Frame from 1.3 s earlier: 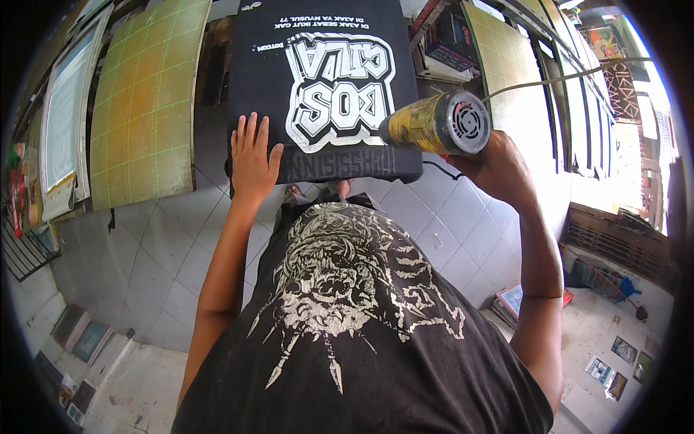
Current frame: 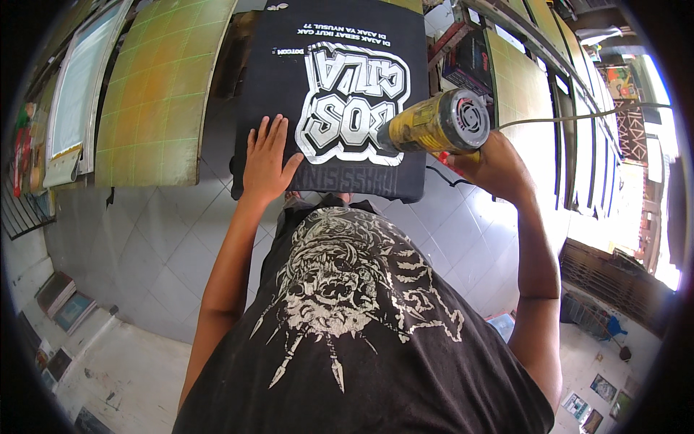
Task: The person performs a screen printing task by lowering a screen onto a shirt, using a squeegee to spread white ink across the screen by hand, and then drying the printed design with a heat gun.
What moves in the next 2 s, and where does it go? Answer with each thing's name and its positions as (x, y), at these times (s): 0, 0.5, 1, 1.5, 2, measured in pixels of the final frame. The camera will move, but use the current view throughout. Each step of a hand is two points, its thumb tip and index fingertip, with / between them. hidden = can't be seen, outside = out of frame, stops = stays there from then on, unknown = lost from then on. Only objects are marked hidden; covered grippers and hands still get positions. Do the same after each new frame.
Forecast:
yellow and black heat gun: (436, 124) (424, 104) (422, 99) (385, 86) (345, 76)
left hand: (298, 152)/(283, 119) (303, 155)/(286, 119) (302, 153)/(283, 118) (295, 148)/(273, 115) (277, 144)/(250, 116)
right hand: (452, 159)/(454, 140) (446, 134)/(442, 116) (445, 130)/(440, 110) (407, 121)/(405, 102) (371, 112)/(369, 95)

